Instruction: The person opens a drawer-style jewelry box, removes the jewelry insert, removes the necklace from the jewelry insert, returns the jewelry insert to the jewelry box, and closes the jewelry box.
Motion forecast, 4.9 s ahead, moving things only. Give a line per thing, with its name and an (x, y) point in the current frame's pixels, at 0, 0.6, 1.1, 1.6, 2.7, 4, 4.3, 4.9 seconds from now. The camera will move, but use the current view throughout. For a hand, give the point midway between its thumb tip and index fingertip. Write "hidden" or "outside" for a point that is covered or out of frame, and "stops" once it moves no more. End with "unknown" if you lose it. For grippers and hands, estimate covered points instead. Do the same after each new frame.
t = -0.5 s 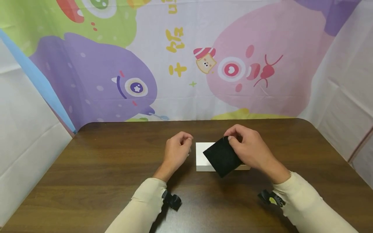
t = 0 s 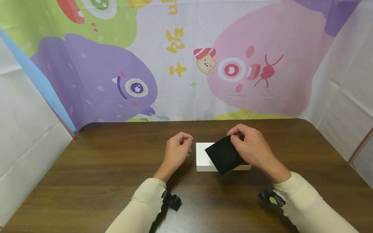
black square jewelry insert: (225, 155) (227, 153) (229, 151) (234, 148) (241, 146) (240, 148) stops
right hand: (227, 135) (229, 134) (231, 133) (236, 131) (243, 130) (242, 133) stops

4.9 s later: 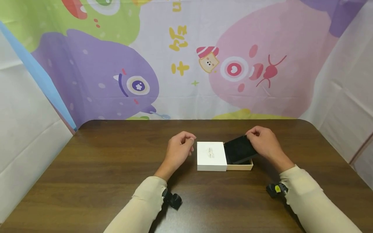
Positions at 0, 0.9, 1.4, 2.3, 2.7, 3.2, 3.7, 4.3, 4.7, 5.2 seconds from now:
right hand: (243, 133) (241, 135) (240, 137) (240, 141) (241, 140) (240, 141) (239, 142) (238, 146) stops

